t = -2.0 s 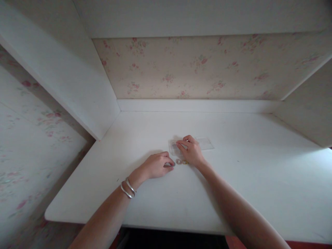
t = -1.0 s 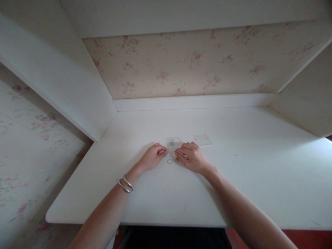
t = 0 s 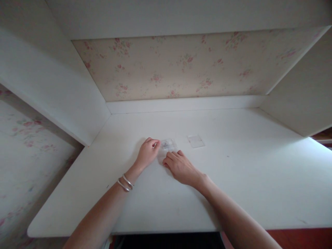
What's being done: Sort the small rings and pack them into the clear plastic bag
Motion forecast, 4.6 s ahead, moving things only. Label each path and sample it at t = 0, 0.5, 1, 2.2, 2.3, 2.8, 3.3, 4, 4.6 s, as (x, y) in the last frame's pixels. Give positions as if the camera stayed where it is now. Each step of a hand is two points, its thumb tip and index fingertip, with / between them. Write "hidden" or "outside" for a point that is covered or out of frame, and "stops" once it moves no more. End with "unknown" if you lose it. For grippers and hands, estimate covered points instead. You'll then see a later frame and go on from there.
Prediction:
small silver ring: (164, 164) (168, 145) (164, 146) hidden hidden hidden hidden hidden hidden
left hand: (160, 142)/(161, 144) (166, 159)/(169, 160) (165, 155)/(168, 151) (171, 167)/(174, 163) (171, 166)/(173, 164) (170, 163)/(172, 162) (168, 149)/(169, 148) (165, 146)/(167, 146) (167, 159)/(170, 159)
right hand: (167, 164)/(167, 166) (170, 144)/(169, 146) (178, 143)/(176, 145) (181, 149)/(178, 150) (181, 149)/(178, 150) (180, 150)/(177, 151) (174, 163)/(172, 165) (174, 164)/(173, 166) (175, 154)/(173, 154)

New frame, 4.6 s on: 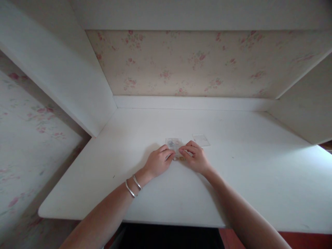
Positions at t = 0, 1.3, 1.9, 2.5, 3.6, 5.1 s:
left hand: (173, 155)/(176, 155) (175, 161)/(176, 161) (175, 158)/(175, 158) (179, 142)/(179, 143) (169, 150)/(170, 151) (174, 159)/(174, 160)
right hand: (181, 150)/(179, 150) (186, 143)/(183, 144) (182, 152)/(180, 153) (180, 161)/(178, 162) (177, 161)/(174, 163) (186, 141)/(183, 141)

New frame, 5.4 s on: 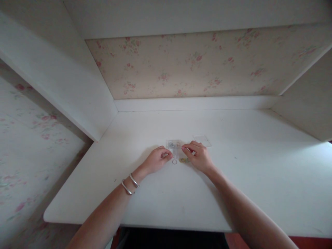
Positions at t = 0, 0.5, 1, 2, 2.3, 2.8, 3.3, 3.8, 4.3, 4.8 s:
small rose-gold ring: (174, 162) (175, 162) (177, 162) (179, 144) stops
left hand: (172, 155)/(173, 157) (174, 143)/(174, 144) (176, 140)/(177, 141) (180, 162)/(181, 164) (180, 163)/(182, 162) (183, 163)/(184, 162) (180, 163)/(180, 164) (178, 160)/(180, 161) (171, 151)/(172, 152) (169, 149)/(171, 149)
right hand: (184, 149)/(182, 150) (179, 163)/(178, 166) (180, 163)/(180, 166) (182, 143)/(180, 144) (188, 143)/(185, 144) (188, 145)/(185, 145) (187, 146)/(185, 147) (186, 147)/(184, 149) (181, 162)/(181, 164) (181, 163)/(180, 166)

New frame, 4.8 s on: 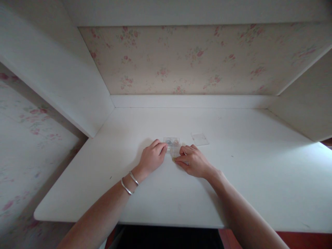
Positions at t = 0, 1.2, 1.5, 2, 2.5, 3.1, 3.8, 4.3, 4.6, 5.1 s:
left hand: (166, 147)/(168, 147) (175, 163)/(176, 163) (175, 163)/(174, 164) (168, 152)/(169, 151) (167, 148)/(169, 148) (168, 151)/(170, 151) (170, 154)/(171, 154) (170, 157)/(170, 157) (173, 166)/(173, 166) (174, 167)/(174, 168)
right hand: (178, 161)/(177, 164) (182, 146)/(179, 145) (182, 146)/(179, 147) (179, 157)/(178, 158) (178, 164)/(178, 166) (177, 161)/(176, 165) (178, 163)/(176, 166) (179, 158)/(176, 160) (178, 150)/(175, 149) (182, 145)/(180, 145)

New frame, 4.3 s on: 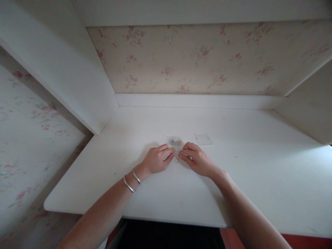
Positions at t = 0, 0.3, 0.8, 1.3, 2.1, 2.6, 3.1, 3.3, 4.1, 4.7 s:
small gold ring: (177, 160) (177, 162) hidden hidden (174, 149) stops
left hand: (173, 155)/(173, 156) (176, 164)/(176, 164) (177, 165)/(177, 166) (175, 164)/(175, 165) (172, 146)/(171, 147) (174, 152)/(174, 152) (184, 166)/(184, 167) (185, 164)/(186, 165) stops
right hand: (182, 156)/(179, 158) (181, 148)/(178, 148) (186, 144)/(183, 143) (193, 155)/(191, 156) (193, 158)/(191, 162) (193, 152)/(190, 155) (188, 145)/(185, 146) (193, 141)/(190, 143) (191, 143)/(188, 145) (191, 144)/(188, 146)

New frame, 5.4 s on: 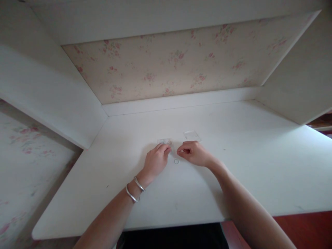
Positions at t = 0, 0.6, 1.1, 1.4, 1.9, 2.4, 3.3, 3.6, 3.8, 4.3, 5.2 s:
clear plastic compartment box: (165, 144) (165, 144) (165, 148) (164, 148) (164, 147) (164, 148) (159, 149) (158, 149) (158, 147) (161, 148) (161, 149)
clear plastic lid: (192, 136) (192, 136) (192, 136) (192, 136) (190, 136) (185, 134) (168, 146) (167, 144) (165, 143) (165, 145) (165, 146)
small green ring: (176, 161) (177, 163) (173, 149) (170, 150) hidden hidden hidden hidden hidden hidden hidden
left hand: (170, 150)/(170, 150) (160, 146)/(161, 146) (159, 148)/(159, 143) (159, 148)/(159, 143) (159, 148)/(160, 144) (158, 148)/(159, 144) (170, 156)/(161, 138) (167, 155)/(159, 136) (165, 155)/(158, 136) (165, 155)/(160, 137) (165, 156)/(161, 139)
right hand: (180, 152)/(178, 155) (181, 164)/(182, 169) (175, 149)/(174, 151) (173, 148)/(171, 150) (187, 141)/(192, 131) (186, 135)/(189, 129) (176, 140)/(167, 140) (176, 141)/(172, 138) (175, 142)/(172, 139) (174, 147)/(172, 148) (173, 147)/(171, 148)

